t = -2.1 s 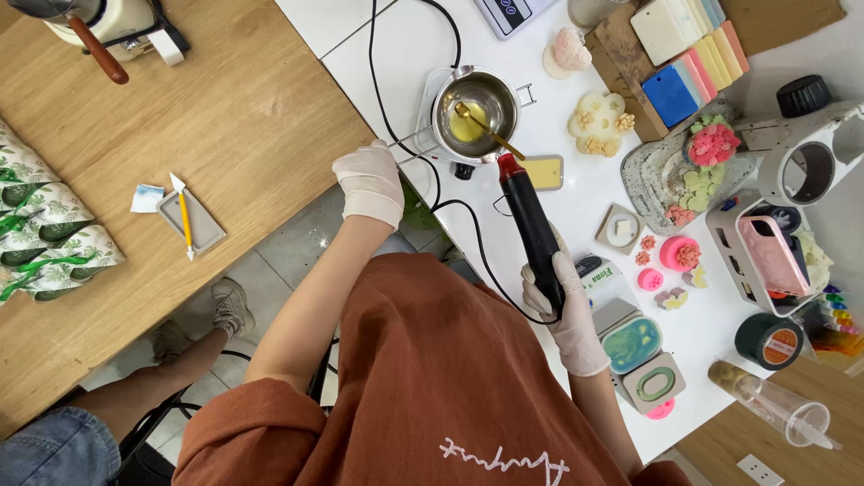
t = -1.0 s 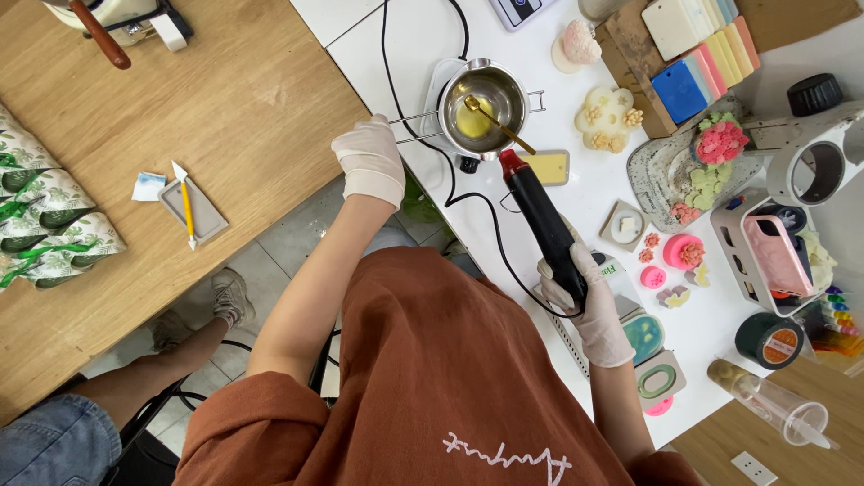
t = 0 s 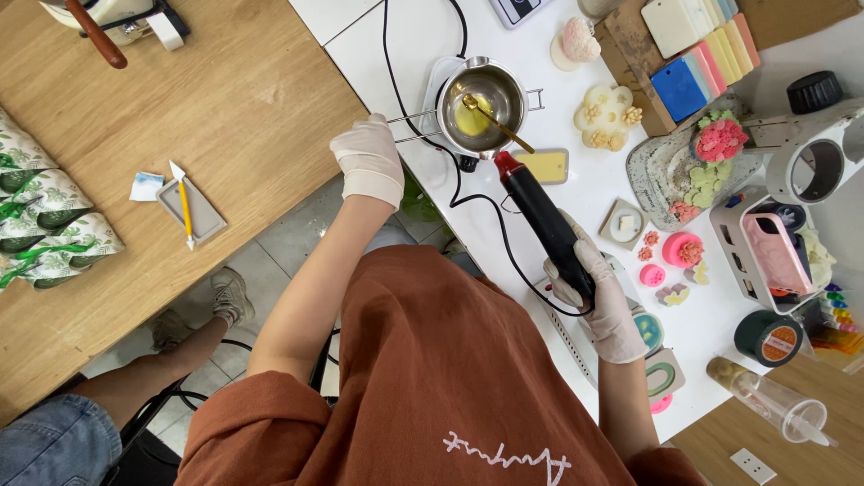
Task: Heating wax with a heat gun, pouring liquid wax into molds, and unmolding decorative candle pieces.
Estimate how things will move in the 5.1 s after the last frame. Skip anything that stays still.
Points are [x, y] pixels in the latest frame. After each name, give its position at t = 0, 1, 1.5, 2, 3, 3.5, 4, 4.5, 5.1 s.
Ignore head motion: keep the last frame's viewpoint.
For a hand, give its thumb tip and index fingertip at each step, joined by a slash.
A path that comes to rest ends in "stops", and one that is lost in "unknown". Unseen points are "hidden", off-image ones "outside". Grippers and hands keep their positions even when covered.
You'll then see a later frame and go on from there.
black heat gun with red nozzle: [544, 225] [525, 220] [539, 217] [540, 217] [533, 220] [528, 225] [530, 220] [541, 225] [535, 237]
left hand: [377, 153]/[370, 132] [394, 189]/[385, 170] [390, 185]/[377, 162] [378, 168]/[369, 150] [382, 166]/[369, 151] [377, 173]/[367, 151] [380, 170]/[370, 151] [394, 163]/[375, 152] [400, 161]/[378, 152]
right hand: [583, 240]/[555, 212] [555, 242]/[540, 210] [567, 236]/[558, 206] [570, 238]/[557, 207] [563, 241]/[549, 212] [559, 243]/[546, 213] [563, 241]/[549, 211] [567, 244]/[559, 214] [559, 260]/[550, 230]

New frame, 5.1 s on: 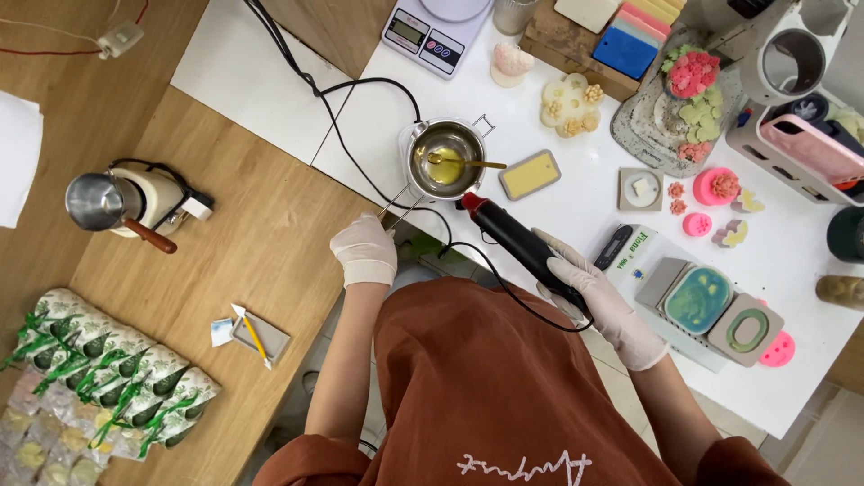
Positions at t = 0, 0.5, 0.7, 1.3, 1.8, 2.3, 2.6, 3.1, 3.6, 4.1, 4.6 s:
black heat gun with red nozzle: [524, 247] [538, 247] [536, 243] [535, 244] [549, 237] [556, 244] [543, 267] [455, 307] [329, 321] [266, 235] [275, 217]
left hand: [389, 232]/[369, 234] [392, 232]/[369, 232] [393, 233]/[369, 230] [420, 246]/[395, 251] [419, 244]/[392, 249] [404, 256]/[360, 234] [417, 281]/[371, 261] [413, 302]/[421, 303] [335, 311]/[339, 309] [283, 229]/[277, 237] [292, 217]/[283, 216]
right hand: [552, 259]/[536, 233] [567, 258]/[551, 233] [567, 254]/[552, 229] [570, 256]/[553, 229] [581, 247]/[564, 223] [571, 272]/[555, 232] [565, 306]/[528, 250] [485, 356]/[449, 281] [360, 382]/[351, 302] [395, 320]/[395, 267] [453, 289]/[454, 251]

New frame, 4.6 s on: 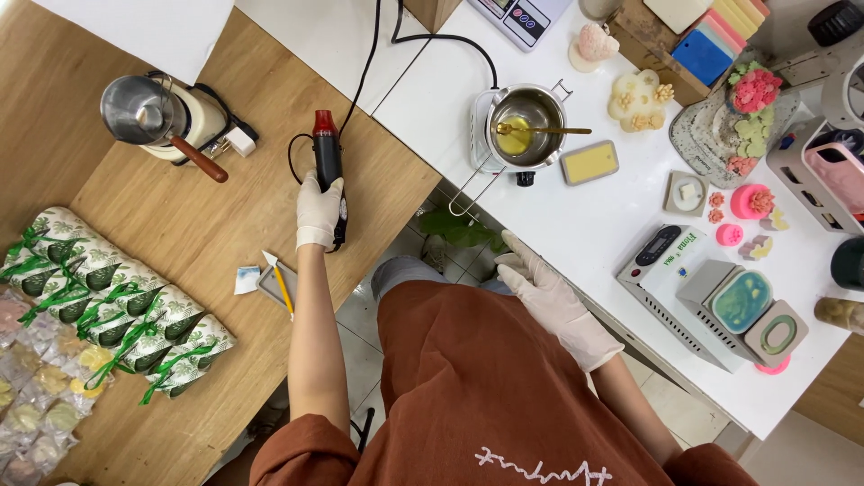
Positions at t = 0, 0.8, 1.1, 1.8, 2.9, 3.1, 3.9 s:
black heat gun with red nozzle: [329, 175] [346, 180] [347, 178] [346, 197] stops
steel melting pot with wire handle: [525, 128] [525, 128] [525, 128] [517, 142] [502, 122] [529, 124] [508, 123]
gray rectangular mold with yellow wax: [590, 162] [590, 162] [590, 162] [576, 174] [532, 180] [534, 178] [552, 183]
left hand: [341, 179]/[330, 177] [353, 189]/[338, 166] [347, 180]/[325, 157] [460, 181]/[479, 211] [410, 192]/[437, 226] [427, 187]/[442, 224] [419, 163]/[431, 203]
right hand: [504, 273]/[506, 237] [499, 275]/[498, 241] [519, 259]/[513, 230] [595, 178]/[620, 163] [561, 172]/[557, 179] [560, 177]/[558, 179] [540, 224]/[550, 216]

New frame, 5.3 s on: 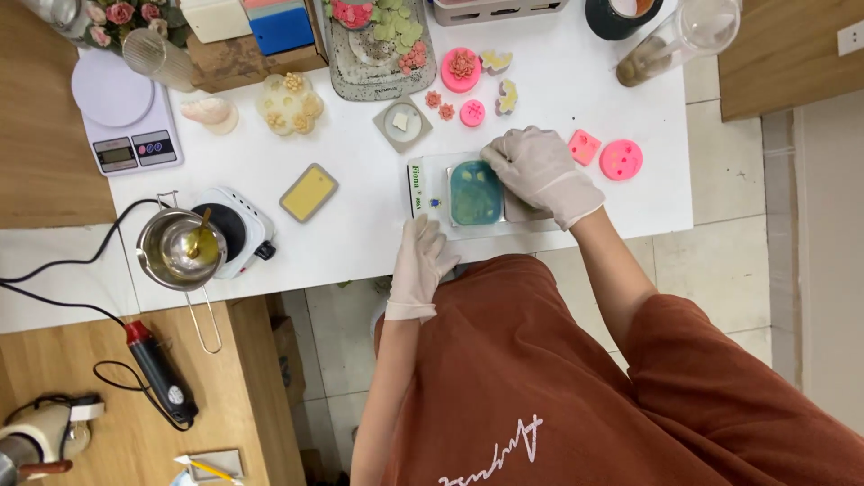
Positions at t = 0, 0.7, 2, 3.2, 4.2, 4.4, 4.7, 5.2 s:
steel melting pot with wire handle: [181, 248] [181, 248] [181, 248] [181, 248] [181, 248] [177, 259] [182, 288] [301, 273]
gold spoon: [200, 234] [200, 234] [200, 234] [200, 234] [200, 234] [200, 234] [200, 234] [361, 222]
gray rectangular mold with yellow wax: [309, 193] [309, 193] [353, 169] [480, 189] [516, 191] stops
teal rounded mold with wax: [475, 193] [450, 210] [380, 124] stops
left hand: [410, 223]/[427, 215] [414, 214]/[440, 208] [382, 187]/[327, 153] [473, 186]/[457, 172] [204, 286]/[248, 272] [223, 286]/[273, 275] [253, 305]/[294, 314] [358, 295]/[391, 315]
right hand: [488, 153]/[496, 158] [461, 173]/[460, 172] [570, 134]/[569, 119] [572, 149]/[570, 132] [458, 187]/[454, 166] [389, 237]/[381, 215] [343, 277]/[340, 227] [410, 196]/[417, 169]

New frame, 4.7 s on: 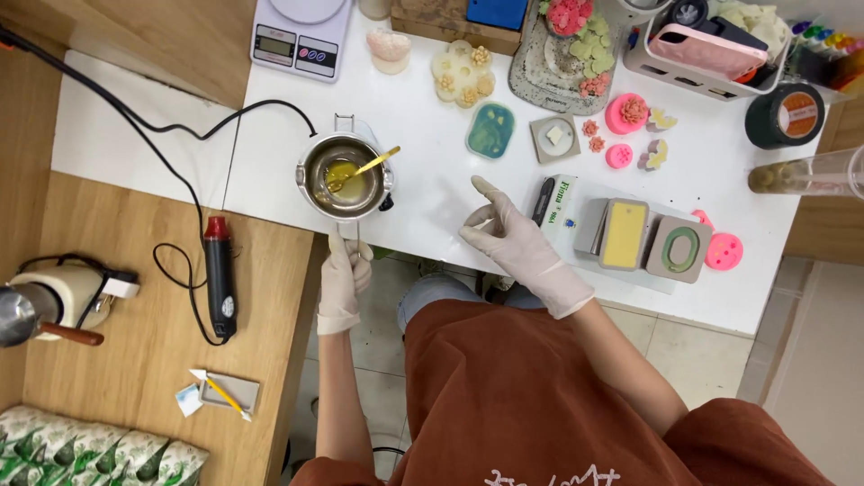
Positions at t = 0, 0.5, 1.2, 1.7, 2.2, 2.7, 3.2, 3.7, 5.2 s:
steel melting pot with wire handle: [344, 177] [509, 190] [647, 207] [657, 215] [647, 214] [634, 211] [631, 210] [643, 205] [645, 208]
gold spoon: [365, 169] [499, 181] [607, 168] [631, 184] [628, 179] [666, 185] [673, 194] [643, 172] [672, 202]
left hand: [332, 233]/[367, 258] [473, 256]/[494, 287] [614, 275]/[617, 302] [626, 280]/[624, 300] [621, 279]/[620, 296] [613, 274]/[612, 289] [608, 275]/[605, 284] [620, 271]/[610, 278] [620, 269]/[601, 274]
right hand: [465, 234]/[471, 186] [556, 180]/[565, 158] [701, 146]/[675, 148] [720, 160]/[698, 166] [717, 145]/[694, 155] [752, 158]/[730, 169] [751, 182]/[734, 181] [738, 157]/[712, 160] [747, 196]/[727, 194]

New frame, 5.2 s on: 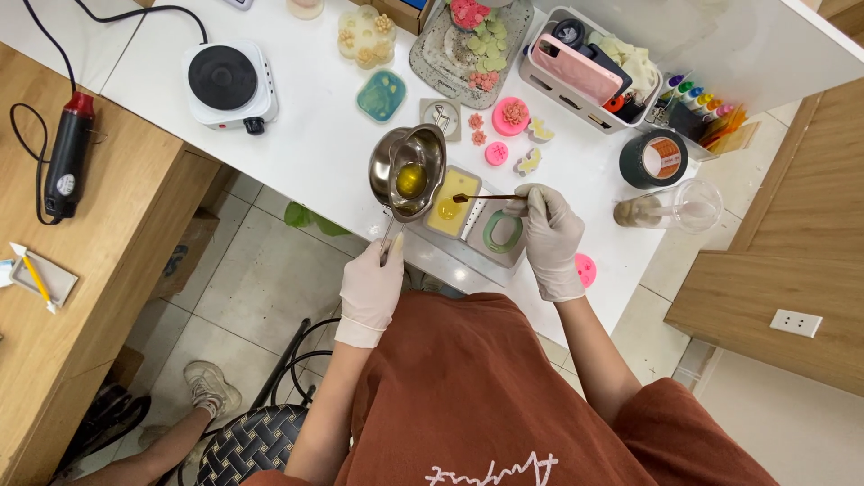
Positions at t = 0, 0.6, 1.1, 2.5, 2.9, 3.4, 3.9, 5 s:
gold spoon: [493, 197] [477, 167] [460, 167] [498, 188] [488, 165] [462, 164] [477, 177] [505, 189]
right hand: [535, 192]/[523, 190] [532, 157]/[516, 158] [503, 151]/[490, 151] [536, 187]/[528, 184] [547, 153]/[530, 152] [505, 148]/[492, 148] [528, 156]/[512, 162] [551, 179]/[540, 176]

